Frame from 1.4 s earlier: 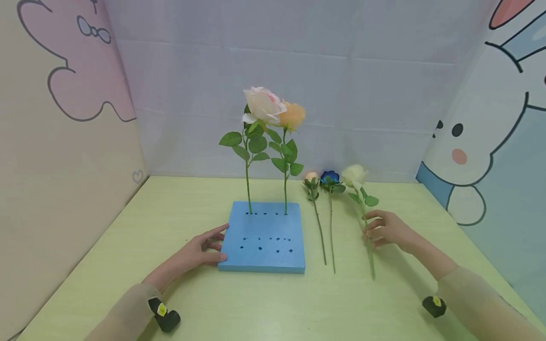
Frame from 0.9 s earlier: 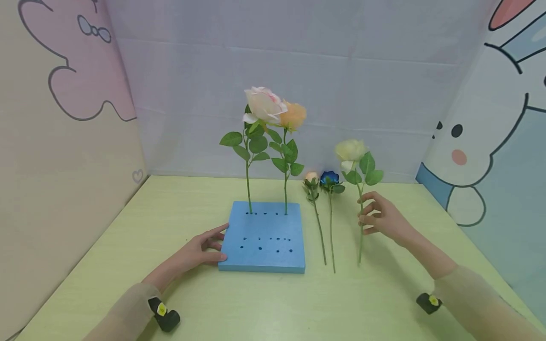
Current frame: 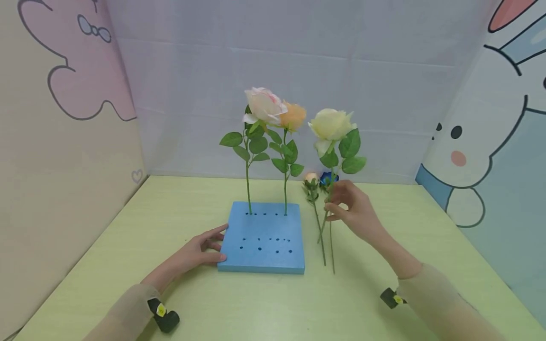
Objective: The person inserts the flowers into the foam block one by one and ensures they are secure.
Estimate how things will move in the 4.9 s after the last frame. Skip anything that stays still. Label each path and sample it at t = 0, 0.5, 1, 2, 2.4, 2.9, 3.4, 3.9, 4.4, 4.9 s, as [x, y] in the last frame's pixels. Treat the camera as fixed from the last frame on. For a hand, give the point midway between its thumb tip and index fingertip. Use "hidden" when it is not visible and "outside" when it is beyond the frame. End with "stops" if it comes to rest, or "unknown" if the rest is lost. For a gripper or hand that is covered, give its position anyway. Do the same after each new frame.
cream white rose: [333, 168] [295, 170] [268, 173] [249, 176] [246, 177] [246, 178] stops
right hand: [326, 199] [290, 200] [263, 200] [242, 202] [239, 203] [237, 203] [237, 209] stops

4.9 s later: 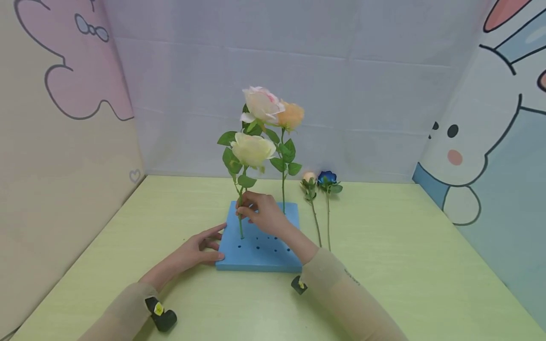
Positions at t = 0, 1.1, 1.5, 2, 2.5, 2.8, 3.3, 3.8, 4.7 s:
right hand: [236, 211] [236, 211] [242, 208] [268, 194] [295, 187] [304, 188] [311, 196] [311, 209] [312, 217]

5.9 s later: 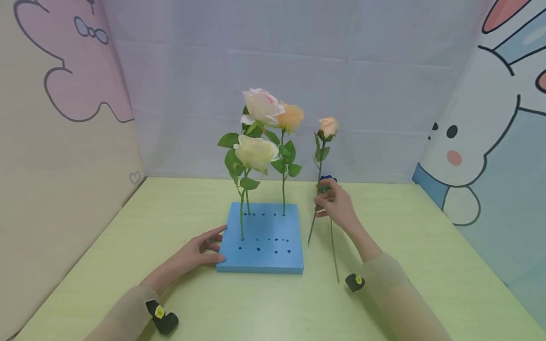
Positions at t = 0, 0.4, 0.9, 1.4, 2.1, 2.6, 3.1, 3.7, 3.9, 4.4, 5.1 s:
small peach rose: [321, 168] [319, 159] [294, 166] [278, 170] [267, 171] [268, 173] [269, 174] [267, 178] stops
right hand: [314, 192] [311, 186] [289, 192] [275, 194] [265, 196] [263, 199] [262, 202] [262, 210] [261, 211] [263, 213] [265, 215]

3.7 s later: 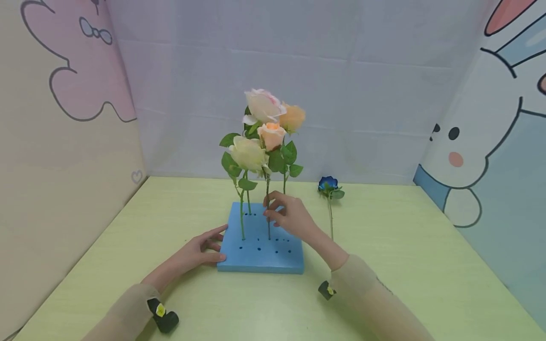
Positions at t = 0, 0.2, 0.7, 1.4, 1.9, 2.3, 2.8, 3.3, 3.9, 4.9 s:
right hand: [263, 210] [263, 211] [264, 213] [266, 215] [265, 215] [266, 216] [266, 216] [267, 213] [293, 201] [329, 202]

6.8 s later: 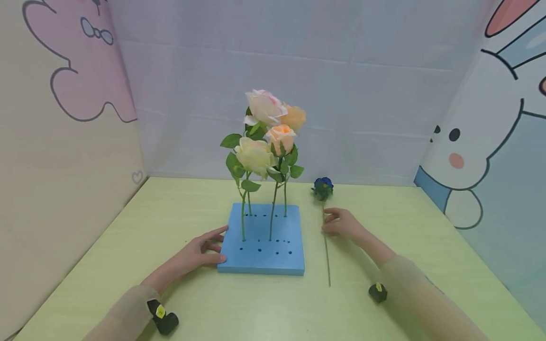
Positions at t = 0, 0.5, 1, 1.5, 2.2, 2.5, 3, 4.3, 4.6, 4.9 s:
blue rose: [324, 220] [321, 222] [324, 216] [323, 203] [327, 186] [324, 180] [318, 169] [293, 167] [291, 171] [292, 172]
right hand: [322, 220] [320, 223] [321, 219] [322, 212] [322, 200] [319, 195] [312, 188] [288, 185] [286, 190] [287, 196]

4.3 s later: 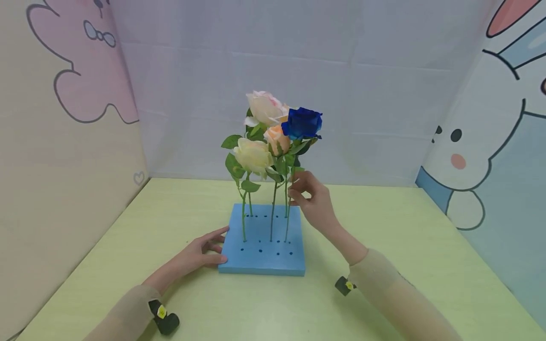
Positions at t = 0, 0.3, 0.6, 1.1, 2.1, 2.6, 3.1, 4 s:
blue rose: [293, 168] [291, 171] [292, 173] [294, 175] [294, 178] stops
right hand: [289, 186] [287, 191] [287, 197] [284, 205] [281, 218] [283, 223] stops

